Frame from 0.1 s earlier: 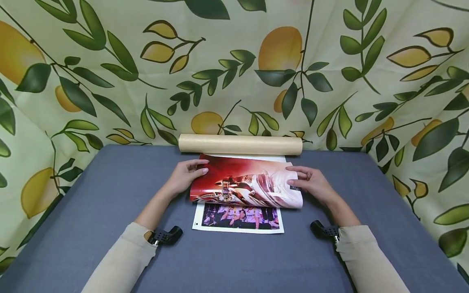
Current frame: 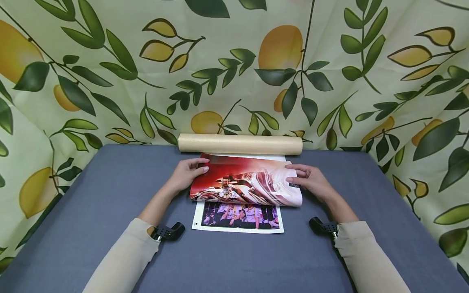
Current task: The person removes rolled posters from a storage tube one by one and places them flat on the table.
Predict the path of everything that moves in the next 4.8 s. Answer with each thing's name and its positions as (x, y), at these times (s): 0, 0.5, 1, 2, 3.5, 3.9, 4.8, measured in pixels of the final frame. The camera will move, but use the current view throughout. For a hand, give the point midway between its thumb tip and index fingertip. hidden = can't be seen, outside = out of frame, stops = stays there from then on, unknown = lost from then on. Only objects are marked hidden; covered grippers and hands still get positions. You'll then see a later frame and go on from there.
red robot poster: (247, 184) (246, 176) (246, 174) (247, 170) (247, 166) (248, 168) (248, 177)
left hand: (210, 165) (210, 160) (212, 161) (207, 162) (209, 148) stops
right hand: (289, 175) (284, 163) (283, 160) (296, 166) (291, 152) (289, 157) (287, 155)

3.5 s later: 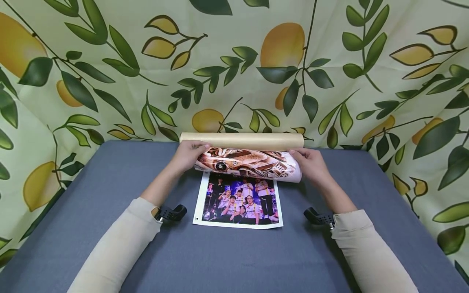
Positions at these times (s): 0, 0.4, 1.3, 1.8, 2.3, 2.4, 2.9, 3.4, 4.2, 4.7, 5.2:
red robot poster: (248, 164) (249, 166) (249, 174) (247, 195) (247, 198) (247, 199) stops
left hand: (211, 145) (214, 150) (213, 148) (213, 175) (212, 184) (212, 185) (216, 175) (243, 138) (243, 140) (243, 138) (242, 136)
right hand: (292, 149) (289, 155) (287, 153) (286, 177) (283, 185) (282, 186) (292, 172) (305, 143) (301, 144) (331, 147) (322, 139)

